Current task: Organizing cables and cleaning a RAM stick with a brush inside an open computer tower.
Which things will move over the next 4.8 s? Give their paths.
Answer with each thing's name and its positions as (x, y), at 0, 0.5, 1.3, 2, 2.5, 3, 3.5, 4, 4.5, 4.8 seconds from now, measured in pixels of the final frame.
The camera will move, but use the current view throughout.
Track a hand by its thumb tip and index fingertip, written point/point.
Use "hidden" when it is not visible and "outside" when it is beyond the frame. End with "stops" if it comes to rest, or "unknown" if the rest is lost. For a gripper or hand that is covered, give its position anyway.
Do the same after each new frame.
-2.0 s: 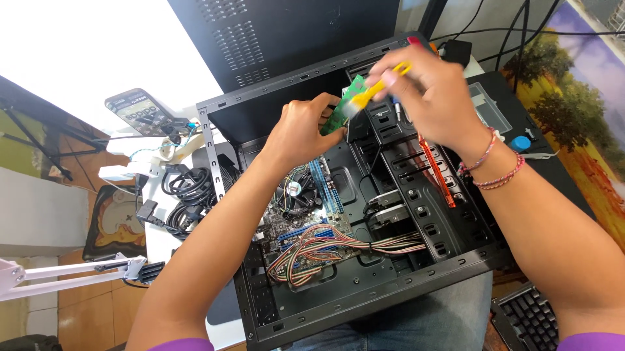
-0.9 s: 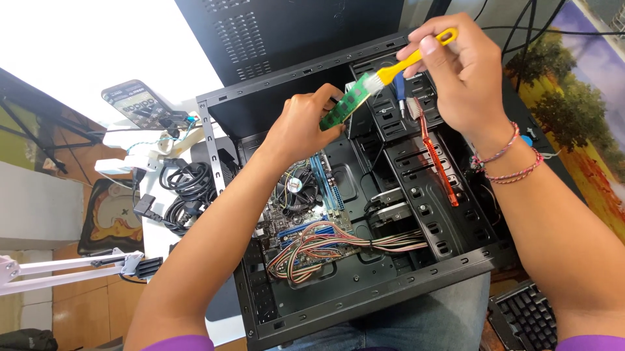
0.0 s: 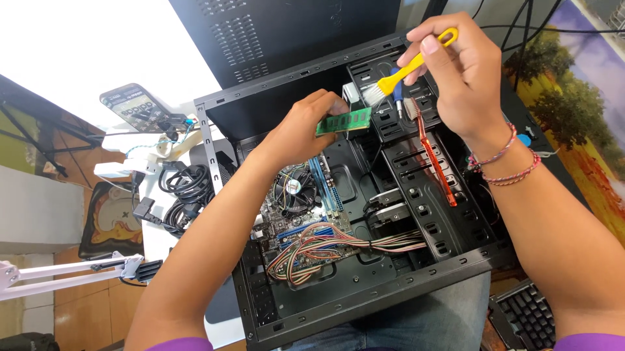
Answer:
green RAM stick: (344, 123) (348, 121) (346, 141) (349, 138) (351, 134) (352, 128) (351, 124) (350, 123) stops
small yellow-handled brush: (407, 69) (400, 65) (377, 99) (377, 96) (377, 93) (377, 99) (389, 81) (380, 90) (379, 89) (376, 86)
left hand: (334, 136)/(342, 112) (347, 147)/(349, 120) (350, 136)/(358, 105) (350, 139)/(359, 112) (348, 139)/(360, 109) (347, 138)/(358, 106) (338, 133)/(351, 100) (334, 129)/(345, 82) (330, 127)/(339, 75) (327, 127)/(338, 75)
right hand: (428, 43)/(418, 44) (426, 44)/(417, 48) (395, 75)/(386, 71) (394, 72)/(385, 70) (396, 72)/(385, 70) (390, 82)/(378, 75) (402, 62)/(393, 59) (399, 66)/(387, 55) (393, 70)/(382, 63) (397, 57)/(390, 54)

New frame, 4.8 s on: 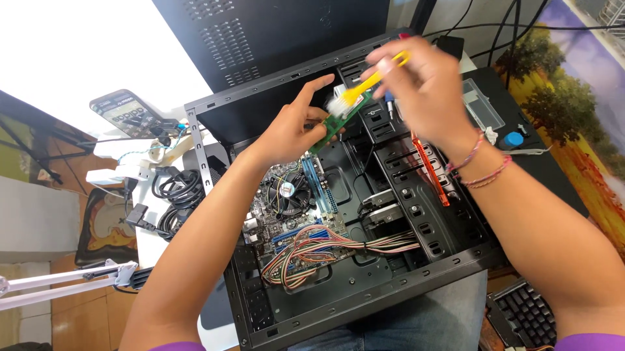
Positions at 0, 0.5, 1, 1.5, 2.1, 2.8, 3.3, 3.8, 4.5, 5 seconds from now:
small yellow-handled brush: (366, 86) (365, 91) (364, 92) (378, 84) (371, 94) (386, 74) (369, 93) (389, 70) (392, 76) (397, 77)
left hand: (321, 128)/(330, 75) (327, 127)/(330, 74) (326, 131)/(331, 72) (331, 132)/(333, 71) (335, 136)/(334, 66) (335, 134)/(334, 70) (341, 140)/(339, 82) (337, 145)/(338, 104) (335, 142)/(336, 107) (332, 140)/(333, 111)
right hand: (386, 56)/(380, 53) (385, 66)/(376, 65) (377, 74)/(368, 71) (390, 63)/(379, 59) (380, 76)/(369, 71) (398, 56)/(389, 50) (380, 79)/(367, 78) (408, 44)/(396, 42) (403, 52)/(396, 57) (402, 51)/(393, 45)

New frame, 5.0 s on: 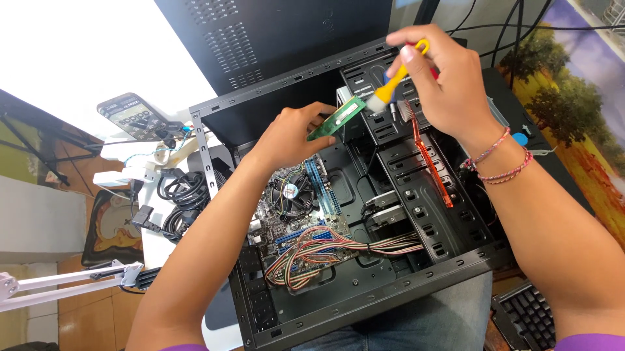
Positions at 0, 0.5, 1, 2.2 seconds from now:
small yellow-handled brush: (396, 79) (385, 90) (373, 101) (379, 97)
right hand: (402, 53)/(392, 47) (360, 123)/(364, 88) (351, 135)/(358, 109) (368, 97)/(365, 100)

